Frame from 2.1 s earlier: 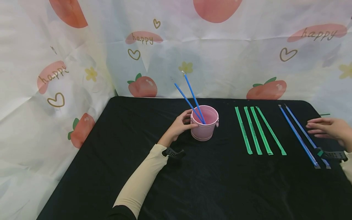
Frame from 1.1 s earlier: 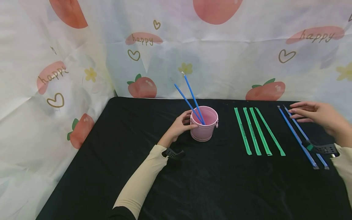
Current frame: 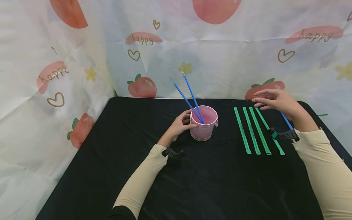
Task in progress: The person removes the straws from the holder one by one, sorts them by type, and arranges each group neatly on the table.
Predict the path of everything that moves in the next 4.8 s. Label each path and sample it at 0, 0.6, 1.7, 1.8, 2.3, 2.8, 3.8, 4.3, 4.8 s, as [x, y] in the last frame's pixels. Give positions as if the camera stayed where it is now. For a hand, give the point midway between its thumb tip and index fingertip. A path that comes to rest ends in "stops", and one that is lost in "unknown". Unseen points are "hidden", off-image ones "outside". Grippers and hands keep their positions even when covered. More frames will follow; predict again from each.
right hand: [260, 98] [246, 97] [217, 98] [214, 98] [209, 101] [206, 103] [201, 108] [200, 110] [199, 115]

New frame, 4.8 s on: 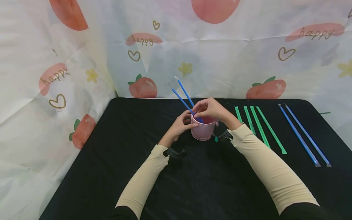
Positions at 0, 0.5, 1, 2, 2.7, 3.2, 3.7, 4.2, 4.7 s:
blue wrapped straw: [190, 109] [190, 111] [190, 112] [190, 107] [191, 100] [193, 93] [197, 89] [202, 84] [210, 77]
right hand: [200, 114] [200, 116] [200, 117] [200, 113] [200, 109] [202, 104] [204, 97] [209, 90] [216, 84]

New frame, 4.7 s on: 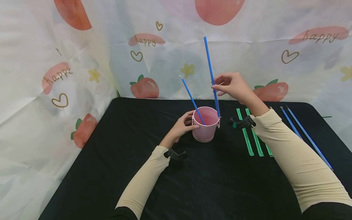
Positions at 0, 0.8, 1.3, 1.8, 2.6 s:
blue wrapped straw: [212, 78] [228, 83] [242, 88] [259, 94] [289, 104]
right hand: [218, 86] [234, 89] [247, 94] [262, 99] [292, 106]

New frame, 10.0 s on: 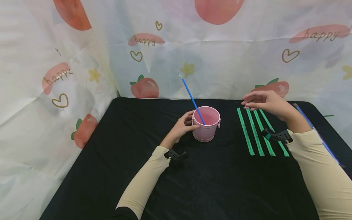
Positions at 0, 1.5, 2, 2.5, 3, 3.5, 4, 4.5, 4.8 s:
blue wrapped straw: [194, 103] [194, 103] [194, 103] [192, 104] [190, 108] [192, 106] [197, 101] [202, 95] [205, 92]
right hand: [249, 102] [209, 101] [204, 103] [200, 106] [198, 113] [198, 111] [202, 107] [206, 99] [209, 94]

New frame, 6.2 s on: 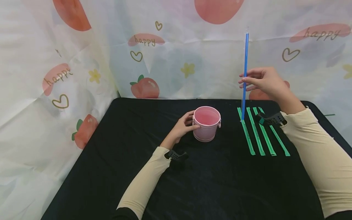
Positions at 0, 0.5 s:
blue wrapped straw: [245, 77] [264, 87]
right hand: [246, 79] [265, 87]

